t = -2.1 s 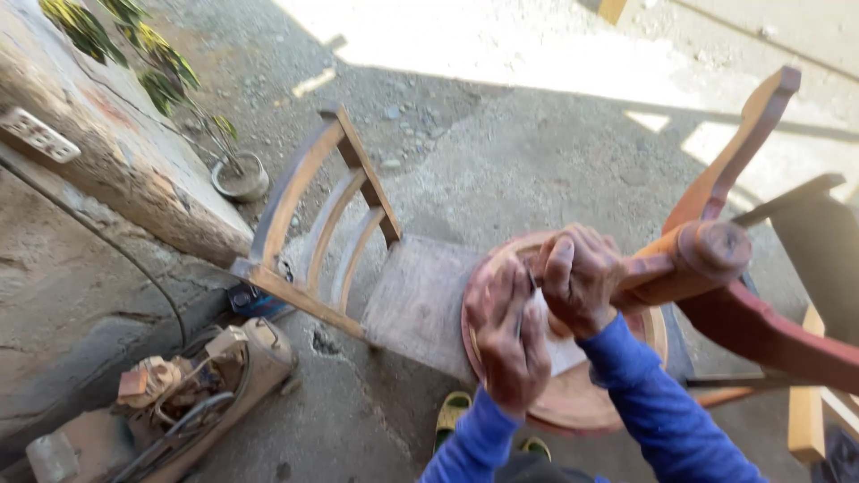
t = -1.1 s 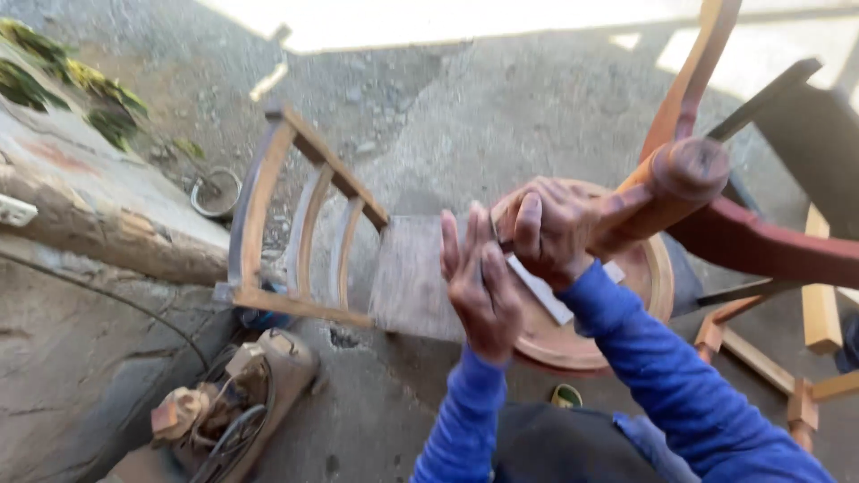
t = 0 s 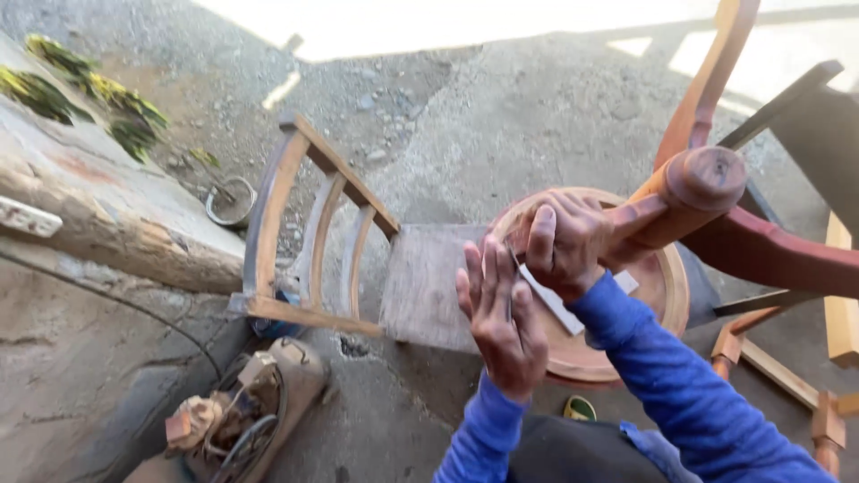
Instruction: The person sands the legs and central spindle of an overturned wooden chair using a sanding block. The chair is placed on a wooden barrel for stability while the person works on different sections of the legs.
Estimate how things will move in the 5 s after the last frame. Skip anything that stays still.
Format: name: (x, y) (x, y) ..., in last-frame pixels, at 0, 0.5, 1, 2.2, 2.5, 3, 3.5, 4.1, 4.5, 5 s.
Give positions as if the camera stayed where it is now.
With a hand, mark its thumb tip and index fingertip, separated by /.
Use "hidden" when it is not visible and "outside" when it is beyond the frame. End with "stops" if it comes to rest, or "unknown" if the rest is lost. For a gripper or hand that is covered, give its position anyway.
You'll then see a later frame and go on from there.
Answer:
dark sandpaper piece: (511, 262) (489, 238) (502, 280) (504, 233) (481, 240) (548, 237) (571, 206) (582, 217) (570, 223) (584, 231)
three-legged round wooden pedestal table: (647, 225) (646, 227) (654, 213) (665, 204) (668, 207) (643, 201) (604, 184) (621, 173) (621, 166) (626, 171)
left hand: (518, 286)/(500, 246) (485, 241)/(517, 231) (466, 267)/(497, 232) (488, 219)/(530, 218) (456, 228)/(495, 228) (523, 239)/(545, 245) (570, 199)/(587, 202) (583, 218)/(601, 219) (569, 215)/(592, 219) (584, 222)/(612, 233)
right hand: (542, 209)/(536, 228) (546, 207)/(539, 228) (540, 218)/(536, 223) (624, 229)/(639, 211) (633, 231)/(583, 213) (623, 230)/(612, 207) (668, 137)/(702, 129) (675, 138)/(693, 141) (677, 137)/(694, 136) (679, 135)/(699, 138)

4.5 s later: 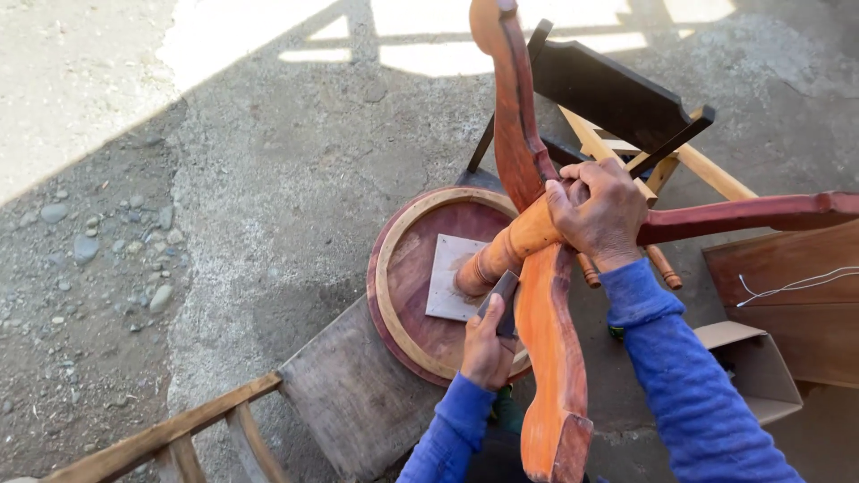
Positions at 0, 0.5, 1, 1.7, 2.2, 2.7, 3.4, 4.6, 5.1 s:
dark sandpaper piece: (501, 299) (506, 287) (509, 283) (549, 305) (605, 378) (624, 395) (685, 333) (546, 314) (534, 300)
three-legged round wooden pedestal table: (523, 235) (533, 238) (549, 238) (582, 285) (587, 290) (592, 284) (703, 307) (600, 267) (601, 266)
left hand: (498, 295)/(511, 279) (504, 282)/(527, 271) (506, 279)/(532, 270) (555, 306)/(564, 287) (614, 386)/(599, 382) (621, 405)/(616, 406) (703, 306)/(667, 323) (638, 182)/(623, 177) (637, 183)/(623, 177)
right hand: (554, 185)/(566, 176) (555, 182)/(572, 176) (558, 189)/(572, 180) (568, 196)/(584, 185) (562, 205)/(592, 173) (567, 210)/(602, 173) (731, 335)/(685, 295) (555, 321)/(543, 290) (562, 290)/(546, 268)

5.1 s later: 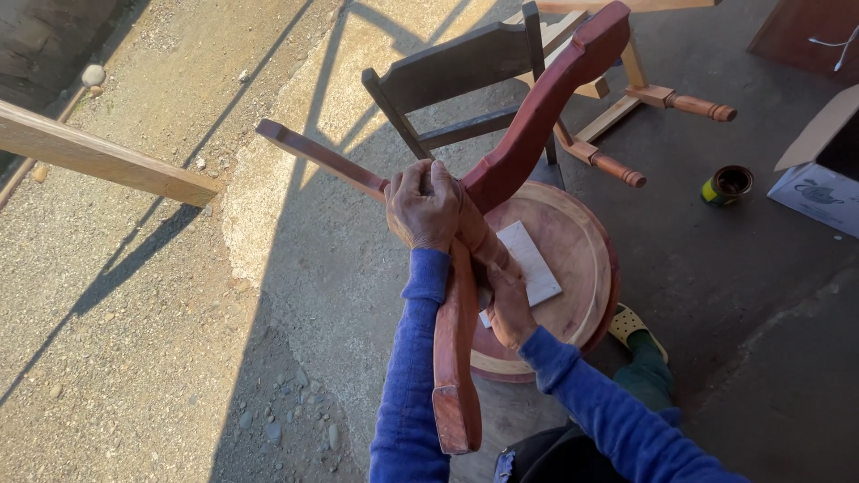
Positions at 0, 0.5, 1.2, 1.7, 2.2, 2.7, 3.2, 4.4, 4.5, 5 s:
dark sandpaper piece: (483, 284) (491, 302) (473, 293) (464, 402) (464, 347) (461, 319) (467, 266) (569, 328) (572, 325) (541, 105)
three-legged round wooden pedestal table: (476, 235) (477, 233) (475, 236) (471, 241) (469, 233) (473, 232) (477, 232) (478, 245) (478, 245) (501, 210)
left hand: (438, 165)/(433, 165) (439, 166)/(434, 166) (439, 167)/(434, 167) (440, 166)/(434, 165) (391, 172)/(400, 156) (397, 179)/(404, 163) (398, 180)/(405, 165) (502, 342)/(519, 322) (541, 352)/(559, 313) (557, 95)/(539, 81)
right hand: (496, 261)/(477, 252) (505, 276)/(485, 270) (482, 312)/(462, 292) (483, 431)/(460, 375) (485, 377)/(464, 327) (479, 347)/(461, 302) (477, 275)/(463, 260) (577, 293)/(570, 305) (572, 294)/(572, 303) outside

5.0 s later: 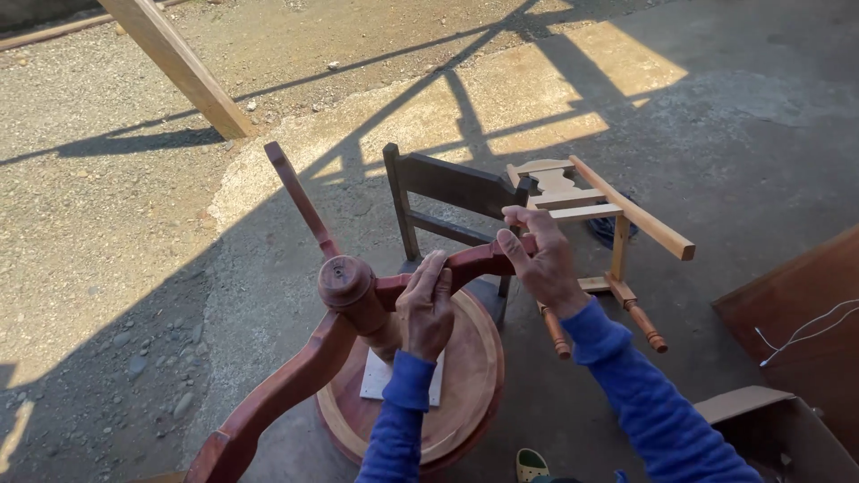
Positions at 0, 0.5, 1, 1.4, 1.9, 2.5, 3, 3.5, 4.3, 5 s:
dark sandpaper piece: (432, 268) (486, 256) (425, 270) (442, 265) (470, 257) (480, 248) (481, 236) (452, 247) (438, 266) (452, 261)
three-legged round wooden pedestal table: (373, 319) (382, 316) (379, 325) (379, 328) (383, 325) (381, 324) (383, 329) (383, 324) (372, 332) (431, 334)
left hand: (446, 269)/(442, 251) (497, 265)/(489, 246) (439, 267)/(431, 263) (450, 260)/(445, 256) (481, 265)/(467, 252) (491, 256)/(479, 239) (494, 251)/(486, 234) (455, 253)/(451, 244) (445, 283)/(438, 261) (455, 287)/(453, 266)
right hand: (503, 233)/(506, 213) (509, 217)/(495, 230) (511, 216)/(498, 230) (510, 217)/(501, 235) (508, 221)/(509, 240) (505, 219)/(504, 235) (510, 216)/(512, 239) (500, 225)/(502, 241) (478, 250)/(489, 229) (474, 254)/(494, 249)

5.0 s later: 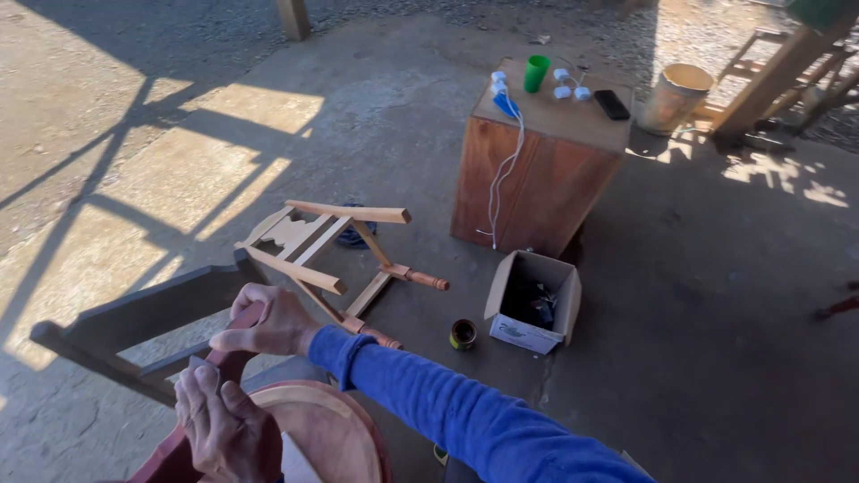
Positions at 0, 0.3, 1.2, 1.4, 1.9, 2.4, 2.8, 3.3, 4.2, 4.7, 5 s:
dark sandpaper piece: (199, 370) (195, 382) (184, 419) (219, 399) (197, 449) hidden hidden hidden outside hidden hidden
three-legged round wooden pedestal table: (248, 449) (277, 415) outside outside outside outside outside outside outside outside outside
right hand: (217, 345)/(238, 326) (221, 321)/(243, 326) (243, 310)/(280, 327) (240, 322)/(240, 334) (252, 342)/(212, 349) (247, 337)/(221, 343) (244, 335)/(225, 339) (244, 331)/(225, 338) (239, 355)/(211, 346) outside outside

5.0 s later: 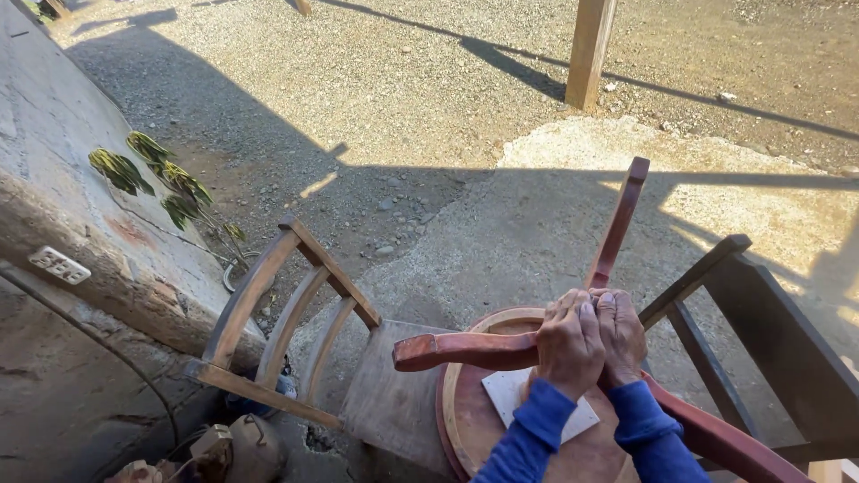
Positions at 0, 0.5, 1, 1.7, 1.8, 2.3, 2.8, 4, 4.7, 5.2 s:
dark sandpaper piece: hidden hidden hidden (587, 303) (575, 312) (522, 352) (537, 326) hidden hidden hidden
three-legged round wooden pedestal table: (564, 369) (566, 365) (580, 360) (581, 360) (577, 372) (563, 368) (580, 362) (603, 348) (595, 356) (595, 352)
left hand: (589, 311)/(585, 298) (593, 302)/(591, 292) (607, 288)/(600, 278) (596, 320)/(581, 297) (593, 302)/(585, 290) (523, 367)/(520, 330) (555, 338)/(545, 323) (576, 318)/(568, 299) (582, 340)/(570, 321) (614, 386)/(599, 354)
right hand: (607, 300)/(597, 302) (613, 290)/(595, 294) (648, 284)/(604, 295) (624, 282)/(603, 298) (612, 288)/(604, 300) (567, 303)/(583, 293) (576, 309)/(573, 300) (598, 301)/(589, 296) stops

